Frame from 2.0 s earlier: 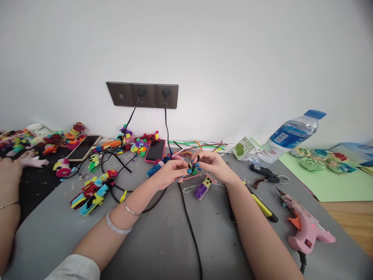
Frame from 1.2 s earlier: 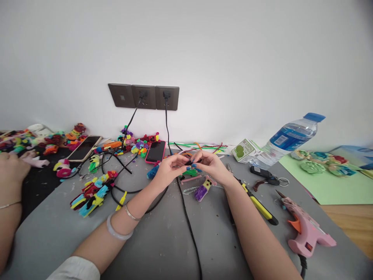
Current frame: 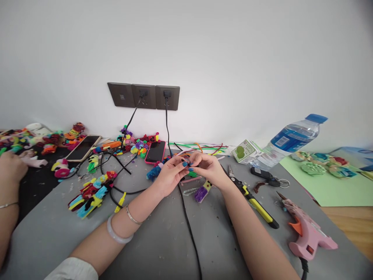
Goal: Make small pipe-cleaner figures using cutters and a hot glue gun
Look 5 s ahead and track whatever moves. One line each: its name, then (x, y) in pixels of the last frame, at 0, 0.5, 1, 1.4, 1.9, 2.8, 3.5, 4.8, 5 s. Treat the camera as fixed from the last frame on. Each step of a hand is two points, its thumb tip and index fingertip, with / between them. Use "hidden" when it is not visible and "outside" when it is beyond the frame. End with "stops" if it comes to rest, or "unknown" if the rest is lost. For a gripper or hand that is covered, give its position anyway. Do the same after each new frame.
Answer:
left hand: (188, 163)/(185, 161) (186, 161)/(184, 159) (188, 163)/(187, 160) (188, 163)/(187, 161) (194, 171)/(187, 166) (194, 174)/(191, 179) (189, 171)/(187, 174) (184, 169)/(182, 174) (184, 169)/(182, 174)
right hand: (191, 168)/(194, 169) (190, 168)/(191, 167) (195, 165)/(195, 167) (195, 166)/(195, 168) (196, 168)/(194, 168) (193, 169)/(196, 167) (191, 165)/(191, 168) (190, 165)/(187, 164) (190, 164)/(189, 163)

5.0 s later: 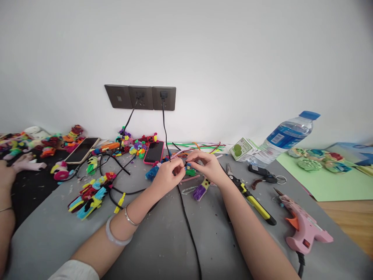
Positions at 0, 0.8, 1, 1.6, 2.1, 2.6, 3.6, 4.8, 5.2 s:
short black pipe cleaner: (186, 164) (184, 163) (184, 164) (185, 164) (186, 165) (187, 166) (179, 160) (186, 164) (185, 166)
left hand: (183, 169)/(181, 173) (181, 169)/(178, 172) (181, 169)/(178, 173) (183, 170)/(179, 174) (183, 170)/(182, 175) (182, 168)/(181, 173) (176, 163)/(179, 162) (182, 167)/(184, 164) (186, 170)/(186, 165)
right hand: (188, 163)/(187, 162) (187, 163)/(186, 162) (187, 163)/(186, 164) (188, 164)/(187, 163) (188, 165)/(187, 164) (188, 166)/(188, 165) (185, 173)/(181, 171) (188, 163)/(189, 163) (186, 165)/(187, 168)

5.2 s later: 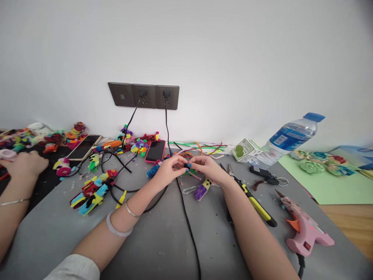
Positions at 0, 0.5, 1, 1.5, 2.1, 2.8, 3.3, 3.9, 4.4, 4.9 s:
short black pipe cleaner: (186, 165) (181, 162) hidden hidden (181, 180) stops
short green pipe cleaner: hidden (182, 170) (188, 163) (186, 166) (187, 166) (189, 163) (191, 162) (189, 164) stops
left hand: (187, 169)/(187, 165) (180, 164)/(181, 161) (182, 169)/(186, 167) (184, 170)/(187, 168) (182, 169)/(184, 167) (182, 166)/(185, 165) (184, 167)/(185, 167) (188, 168)/(186, 162) (188, 170)/(188, 167) (184, 165)/(184, 164)
right hand: (188, 165)/(189, 167) (189, 173)/(184, 171) (190, 166)/(188, 164) (189, 168)/(186, 168) (193, 160)/(190, 161) (192, 162)/(192, 157) (193, 159)/(192, 160) (191, 164)/(192, 166) (190, 167)/(189, 171) (188, 165)/(187, 165)

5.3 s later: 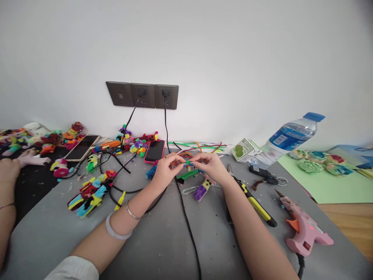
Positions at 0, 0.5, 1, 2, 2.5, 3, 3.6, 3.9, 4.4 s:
short green pipe cleaner: (188, 163) (189, 163) (189, 162) (187, 157) (183, 155) hidden hidden hidden hidden
short green pipe cleaner: hidden hidden hidden (191, 173) (186, 175) (196, 151) (189, 162) (189, 162) (190, 159)
left hand: (182, 165)/(185, 164) (184, 165)/(185, 165) (187, 165)/(187, 165) (183, 158)/(182, 160) (183, 159)/(180, 160) (186, 165)/(182, 165) (184, 165)/(186, 161) (185, 164)/(186, 161) (183, 159)/(182, 156)
right hand: (189, 163)/(189, 163) (190, 161)/(190, 162) (192, 159)/(191, 161) (191, 161)/(189, 162) (190, 173)/(187, 176) (200, 150)/(199, 152) (192, 159)/(193, 162) (191, 159)/(192, 163) (196, 157)/(193, 157)

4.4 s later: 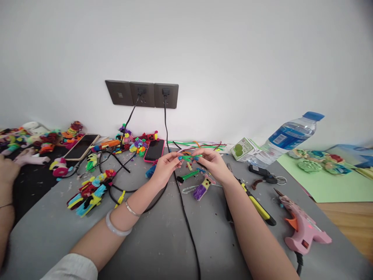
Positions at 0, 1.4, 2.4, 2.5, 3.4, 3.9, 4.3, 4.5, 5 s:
short green pipe cleaner: (189, 158) (187, 164) (188, 164) (188, 164) (190, 161) (190, 166) (191, 168) (191, 169) (190, 172)
left hand: (183, 158)/(182, 156) (183, 159)/(181, 157) (187, 162)/(185, 155) (187, 163)/(186, 156) (187, 163)/(186, 159) (189, 167)/(186, 158) (191, 169)/(190, 163) (192, 170)/(187, 166) (191, 173)/(187, 170)
right hand: (195, 156)/(193, 156) (191, 165)/(189, 166) (189, 165)/(190, 168) (189, 165)/(191, 169) (192, 157)/(194, 162) (189, 164)/(194, 170) (189, 168)/(192, 173) (189, 168)/(193, 172) (189, 170)/(193, 176)

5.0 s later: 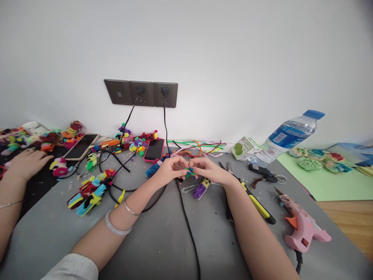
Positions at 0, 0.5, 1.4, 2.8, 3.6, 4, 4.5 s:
short green pipe cleaner: (189, 171) (189, 169) (188, 164) (188, 161) (189, 161) hidden hidden
left hand: (191, 172)/(187, 169) (190, 169)/(186, 168) (187, 163)/(181, 164) (185, 160)/(186, 163) (184, 163)/(185, 164) (179, 170)/(181, 171) (177, 166)/(184, 166)
right hand: (188, 169)/(192, 175) (189, 168)/(191, 173) (188, 162)/(187, 164) (193, 160)/(191, 159) (192, 159)/(193, 162) (191, 169)/(190, 171) (193, 170)/(191, 172)

